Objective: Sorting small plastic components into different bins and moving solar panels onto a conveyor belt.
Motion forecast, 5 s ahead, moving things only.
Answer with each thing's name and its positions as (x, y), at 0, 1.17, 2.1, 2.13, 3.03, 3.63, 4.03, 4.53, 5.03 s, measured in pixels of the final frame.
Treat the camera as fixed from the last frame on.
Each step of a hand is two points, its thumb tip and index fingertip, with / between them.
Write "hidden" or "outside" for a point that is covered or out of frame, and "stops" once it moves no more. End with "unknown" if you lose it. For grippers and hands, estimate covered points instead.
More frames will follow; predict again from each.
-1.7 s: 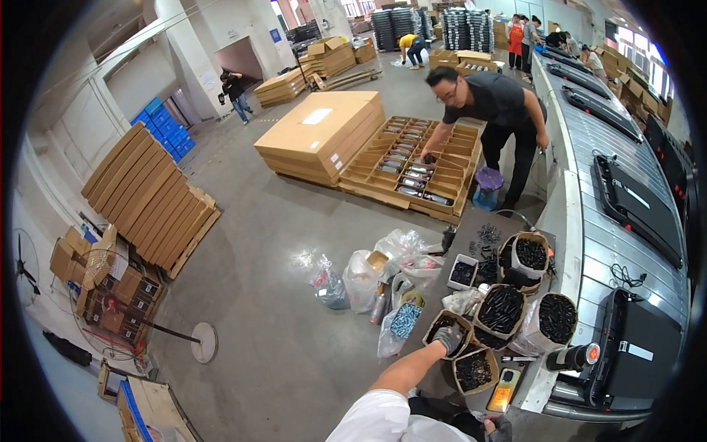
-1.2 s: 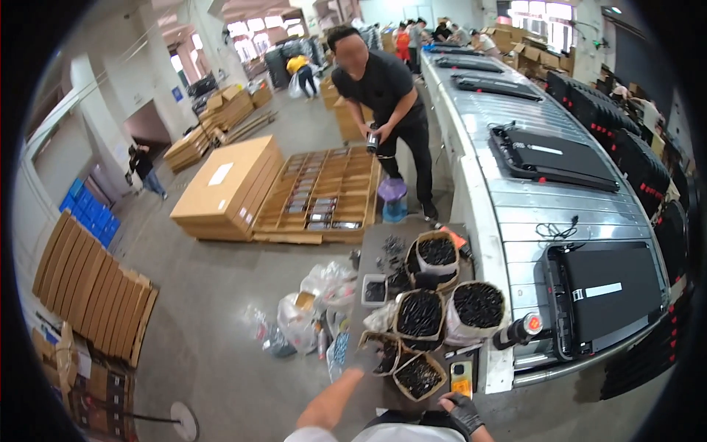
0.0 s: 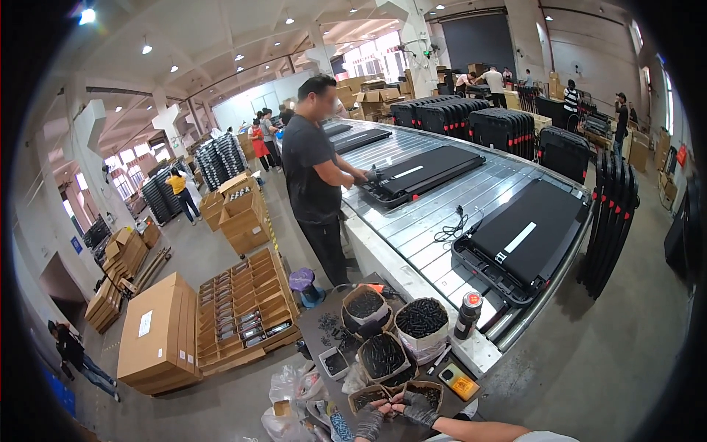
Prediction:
handful of black bolts: (386, 408) (374, 435) (393, 403) (394, 403) (401, 399) (408, 397) stops
left hand: (389, 405)/(388, 404) (375, 434)/(374, 432) (394, 403)/(395, 399) (395, 403)/(395, 399) (402, 397)/(400, 394) (403, 398)/(402, 395) (404, 397)/(403, 394) (400, 397)/(401, 394) (407, 398)/(406, 395)
right hand: (394, 406)/(393, 402) (420, 409)/(413, 401) (424, 393)/(421, 389) (424, 394)/(421, 389) (422, 394)/(417, 390) (421, 395)/(418, 392) (418, 395)/(415, 393) (423, 392)/(419, 389) (416, 394)/(415, 392)

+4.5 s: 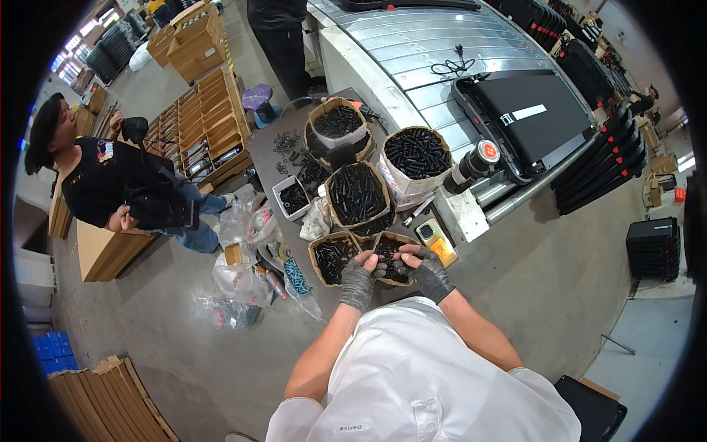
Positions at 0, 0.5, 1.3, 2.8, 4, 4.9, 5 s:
handful of black bolts: (381, 262) (386, 262) (387, 263) (390, 268) (359, 273) (375, 262) (376, 260)
left hand: (374, 256)/(374, 251) (381, 259)/(380, 253) (375, 260)/(378, 256) (385, 269)/(389, 265) (358, 273)/(364, 269) (370, 263)/(375, 261) (372, 263)/(375, 260)
right hand: (406, 256)/(399, 250) (397, 257)/(394, 254) (418, 248)/(403, 245) (399, 260)/(394, 259) (393, 260)/(392, 255) (385, 263)/(384, 257) (385, 262)/(383, 257)

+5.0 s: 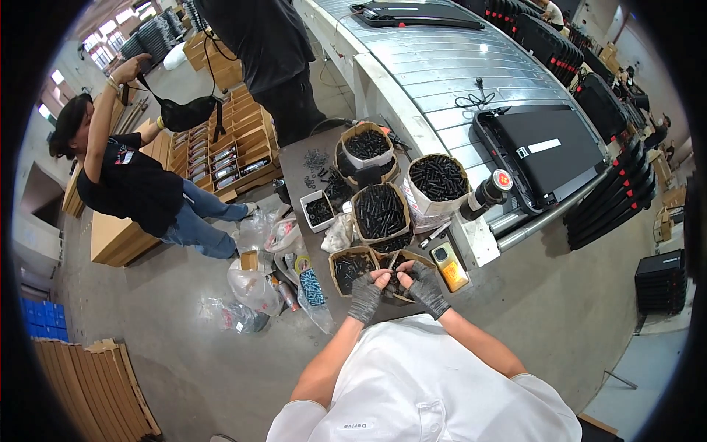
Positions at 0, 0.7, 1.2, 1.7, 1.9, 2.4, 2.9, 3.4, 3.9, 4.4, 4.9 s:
handful of black bolts: (392, 274) (395, 271) (398, 267) (401, 213) (399, 202) (398, 199) hidden hidden hidden hidden hidden
handful of black bolts: hidden hidden hidden hidden hidden hidden hidden (354, 261) (365, 275) (388, 293) (371, 299)
left hand: (388, 276)/(391, 275) (392, 277)/(394, 267) (394, 272)/(395, 264) (373, 279)/(373, 270) (360, 286)/(361, 280) (351, 289)/(351, 284) (360, 274)/(361, 267) (365, 269)/(364, 266) (366, 277)/(366, 270) (386, 290)/(385, 285) (377, 301)/(375, 295)
right hand: (401, 276)/(399, 271) (399, 270)/(400, 266) (398, 265)/(397, 263) (403, 215)/(398, 214) (401, 205)/(397, 205) (399, 207)/(399, 206) (405, 217)/(397, 211) (421, 293)/(420, 288) (377, 281)/(371, 273) (396, 295)/(393, 288) (409, 297)/(408, 290)

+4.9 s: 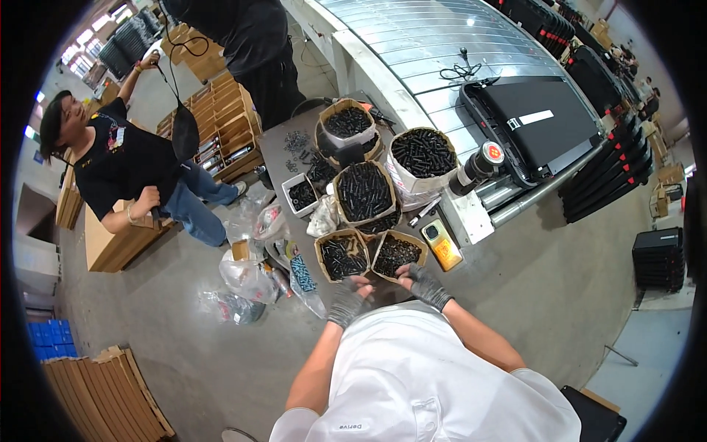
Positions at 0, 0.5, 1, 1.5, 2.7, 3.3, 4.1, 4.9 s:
handful of black bolts: (362, 286) (347, 290) (353, 285) (366, 274) (381, 261) (384, 258) (385, 256) (381, 264)
left hand: (368, 287)/(366, 282) (354, 290)/(352, 286) (359, 287)/(358, 282) (372, 273)/(371, 268) (380, 264)/(378, 259) (382, 262)/(380, 256) (380, 256)/(379, 253) (372, 261)/(374, 257)
right hand: (402, 281)/(399, 274) (394, 257)/(389, 242) (396, 258)/(393, 254) (409, 257)/(401, 258) (401, 256)/(397, 253) (398, 254)/(394, 251) (397, 253)/(397, 248) (418, 243)/(407, 247)

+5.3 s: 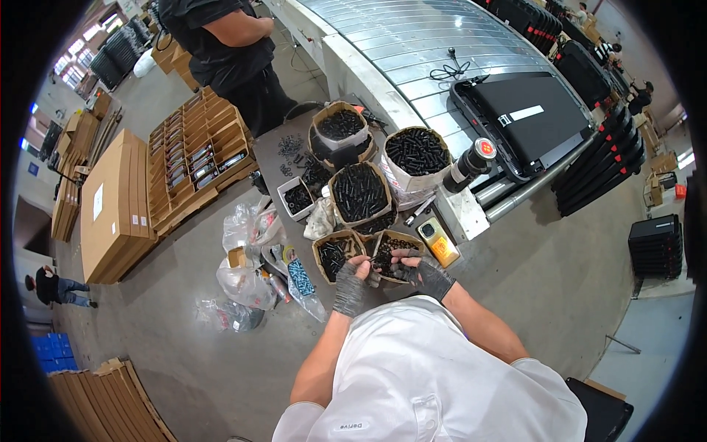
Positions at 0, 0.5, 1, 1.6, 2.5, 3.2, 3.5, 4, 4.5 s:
handful of black bolts: (378, 262) (380, 266) (389, 262) (389, 262) (384, 260) (380, 259) (380, 258) (383, 256) (385, 214)
left hand: (368, 263)/(368, 260) (377, 264)/(379, 261) (382, 264)/(385, 261) (384, 261)/(385, 260) (380, 258)/(382, 257) (373, 256)/(378, 254) (374, 256)/(379, 251) (375, 257)/(371, 237) (364, 258)/(361, 247)
right hand: (406, 260)/(395, 254) (413, 247)/(404, 249) (409, 246)/(393, 245) (403, 250)/(385, 248) (396, 257)/(382, 245) (389, 256)/(390, 251) (385, 257)/(386, 251) (390, 248)/(389, 244) (380, 217)/(379, 214)

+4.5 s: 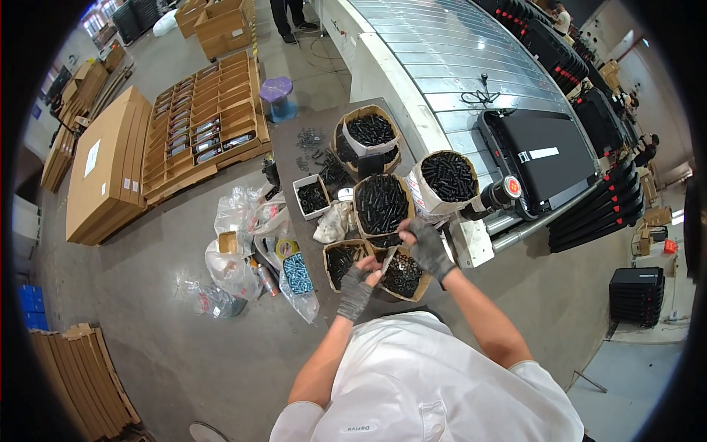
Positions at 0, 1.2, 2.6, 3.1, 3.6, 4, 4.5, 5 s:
handful of black bolts: hidden (346, 260) (347, 262) (349, 264) (352, 272) (343, 279) (346, 280) (372, 280)
left hand: (378, 272)/(374, 259) (351, 275)/(358, 262) (359, 272)/(357, 267) (355, 268)/(354, 258) (361, 275)/(361, 265) (348, 281)/(350, 275) (354, 281)/(355, 275) (376, 282)/(376, 275)
right hand: (402, 234)/(401, 231) (416, 286)/(412, 284) (392, 283)/(391, 271) (411, 270)/(405, 269) (414, 266)/(404, 264) (397, 283)/(389, 269) (400, 280)/(393, 273) (412, 278)/(403, 271)

